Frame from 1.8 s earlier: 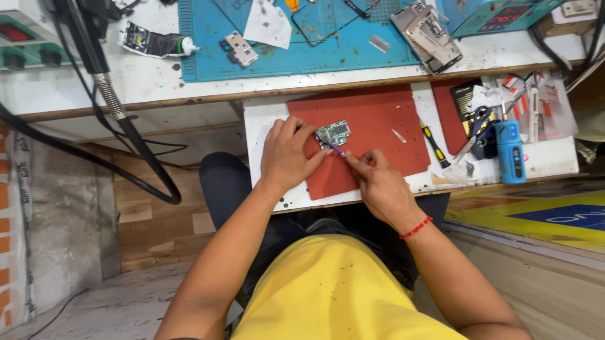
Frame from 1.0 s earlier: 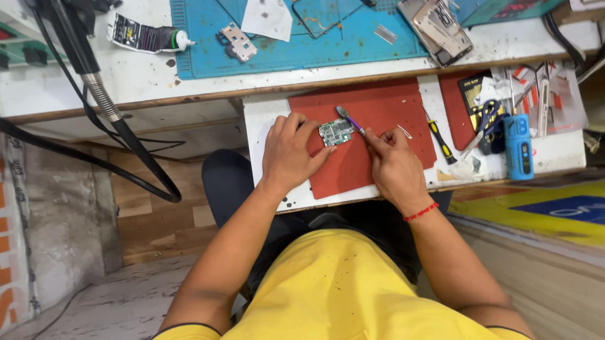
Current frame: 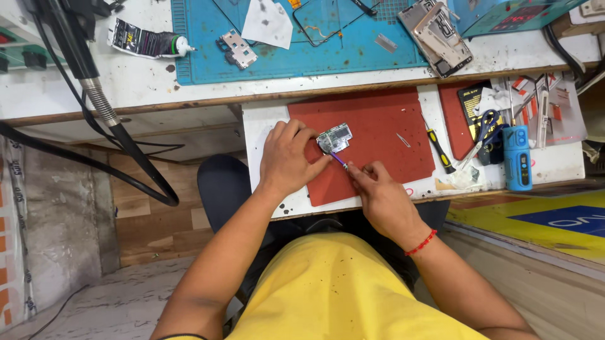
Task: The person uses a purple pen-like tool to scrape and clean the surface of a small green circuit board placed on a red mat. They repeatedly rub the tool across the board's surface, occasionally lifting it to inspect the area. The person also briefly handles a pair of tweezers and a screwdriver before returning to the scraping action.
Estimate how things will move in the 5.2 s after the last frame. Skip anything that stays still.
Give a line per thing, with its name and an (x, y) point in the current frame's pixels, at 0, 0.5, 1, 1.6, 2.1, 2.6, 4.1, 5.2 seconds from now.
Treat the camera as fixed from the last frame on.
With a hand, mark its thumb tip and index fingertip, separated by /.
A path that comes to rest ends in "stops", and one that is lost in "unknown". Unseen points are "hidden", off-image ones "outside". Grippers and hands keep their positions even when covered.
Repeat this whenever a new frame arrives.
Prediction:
purple toothbrush: (338, 160) (344, 155) (355, 152) (350, 144) (332, 153) (337, 152) (350, 136) (346, 141)
right hand: (359, 186)/(348, 165) (370, 178)/(349, 154) (380, 179)/(362, 153) (372, 172)/(355, 145) (358, 175)/(338, 154) (367, 172)/(345, 150) (368, 164)/(354, 137) (369, 164)/(351, 142)

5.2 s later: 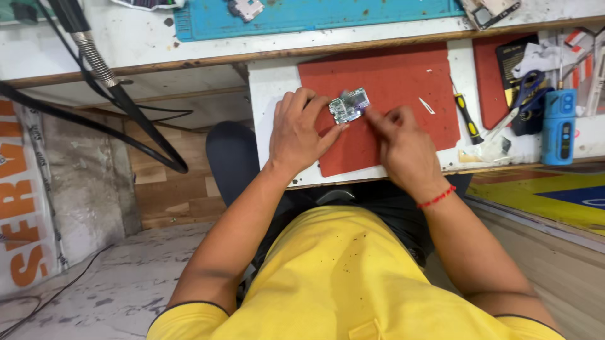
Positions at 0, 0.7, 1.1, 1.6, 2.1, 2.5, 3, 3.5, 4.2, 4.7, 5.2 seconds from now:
purple toothbrush: (361, 109) (356, 121) (347, 123) (346, 123) (357, 110) (346, 120) (351, 119) (356, 115) (359, 112) (362, 108) (366, 105)
right hand: (385, 135)/(367, 110) (389, 150)/(363, 123) (371, 147)/(354, 125) (380, 149)/(356, 124) (383, 135)/(362, 110) (373, 146)/(354, 124) (382, 144)/(360, 123) (381, 146)/(360, 117) (385, 141)/(363, 114) (383, 138)/(366, 110) (389, 134)/(369, 105)

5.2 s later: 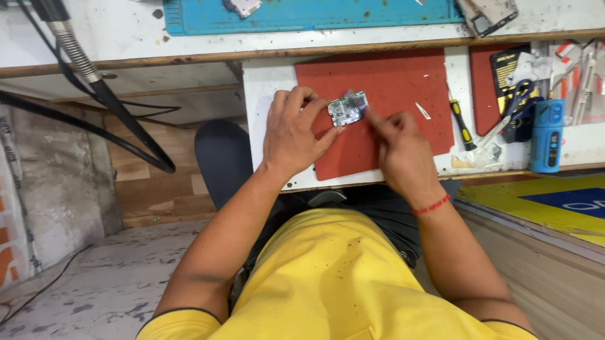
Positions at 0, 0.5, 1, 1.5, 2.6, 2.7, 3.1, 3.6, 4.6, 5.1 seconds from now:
purple toothbrush: (363, 110) (360, 108) (362, 110) (367, 109) (347, 126) (365, 109) (356, 118) (367, 107) (350, 127) (352, 133)
right hand: (384, 140)/(366, 111) (384, 140)/(364, 110) (384, 142)/(365, 112) (388, 137)/(372, 110) (376, 154)/(355, 129) (382, 134)/(371, 110) (385, 146)/(362, 120) (386, 134)/(372, 109) (377, 151)/(356, 130) (382, 159)/(358, 133)

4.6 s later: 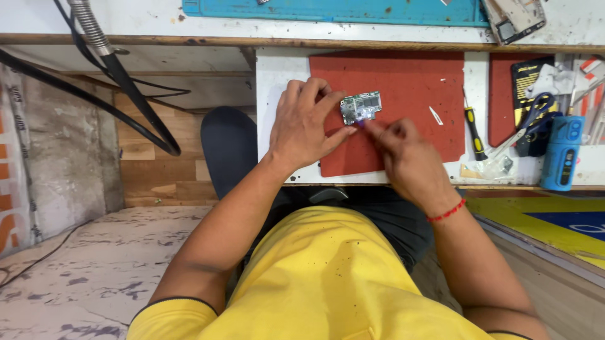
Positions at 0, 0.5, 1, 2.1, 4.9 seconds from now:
purple toothbrush: (359, 122) (360, 128) (357, 125) (368, 111) (371, 108)
right hand: (385, 148)/(365, 125) (389, 156)/(367, 128) (382, 155)/(365, 128) (393, 145)/(375, 113) (381, 132)/(381, 112)

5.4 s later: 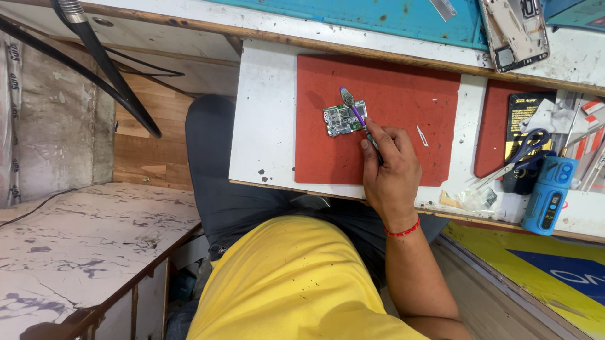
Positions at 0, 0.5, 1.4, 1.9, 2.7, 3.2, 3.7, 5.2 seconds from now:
purple toothbrush: (358, 116) (358, 116) (358, 116) (336, 130) (354, 114) (329, 120) (351, 129) (361, 114)
small green circuit board: (345, 118) (345, 118) (345, 118) (345, 118) (325, 111) (325, 107) (330, 109) (335, 112)
right hand: (365, 141)/(367, 121) (365, 141)/(368, 120) (365, 142)/(366, 122) (370, 167)/(351, 132) (370, 167)/(349, 127) (357, 157)/(339, 121) (368, 167)/(360, 128) (370, 162)/(357, 124)

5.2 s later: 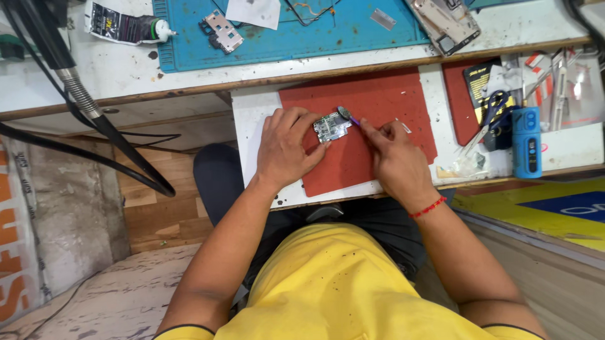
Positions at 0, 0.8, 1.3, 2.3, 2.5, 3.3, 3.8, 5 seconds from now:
purple toothbrush: (354, 121) (334, 135) (334, 134) (351, 122) (335, 136) (340, 122) (332, 136) (329, 143)
right hand: (375, 158)/(353, 130) (367, 165)/(343, 132) (367, 156)/(345, 131) (367, 156)/(348, 129) (360, 158)/(342, 135) (363, 154)/(341, 129) (355, 159)/(334, 136) (355, 159)/(338, 138)

